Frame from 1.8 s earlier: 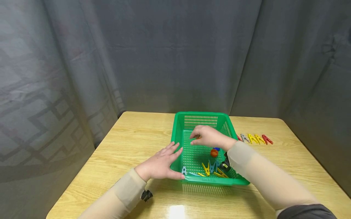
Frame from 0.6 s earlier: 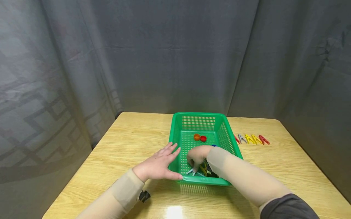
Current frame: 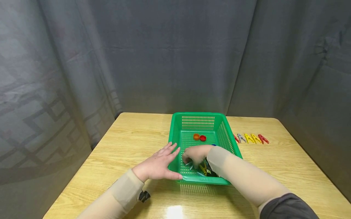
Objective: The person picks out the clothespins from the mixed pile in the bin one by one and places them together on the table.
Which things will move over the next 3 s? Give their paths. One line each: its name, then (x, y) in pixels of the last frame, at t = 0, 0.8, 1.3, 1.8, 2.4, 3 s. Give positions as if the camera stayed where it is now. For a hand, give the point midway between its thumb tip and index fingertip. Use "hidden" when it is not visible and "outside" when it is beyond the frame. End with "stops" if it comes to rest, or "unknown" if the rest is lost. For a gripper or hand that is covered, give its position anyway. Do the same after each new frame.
pale blue clothespin: (190, 165) (192, 160) (193, 159) (192, 156) (190, 155) (193, 140)
right hand: (193, 169) (196, 164) (202, 163) (202, 159) (195, 156) (199, 143)

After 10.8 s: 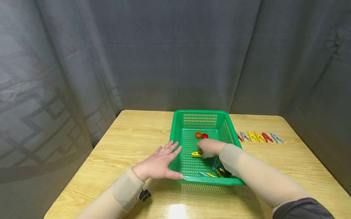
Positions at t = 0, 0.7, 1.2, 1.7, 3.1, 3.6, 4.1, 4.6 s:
yellow clothespin: (196, 154) (194, 155) (194, 147) (206, 137) (242, 142) (243, 145) (243, 148) (243, 148)
right hand: (204, 157) (201, 157) (200, 150) (213, 142) (249, 149) unknown

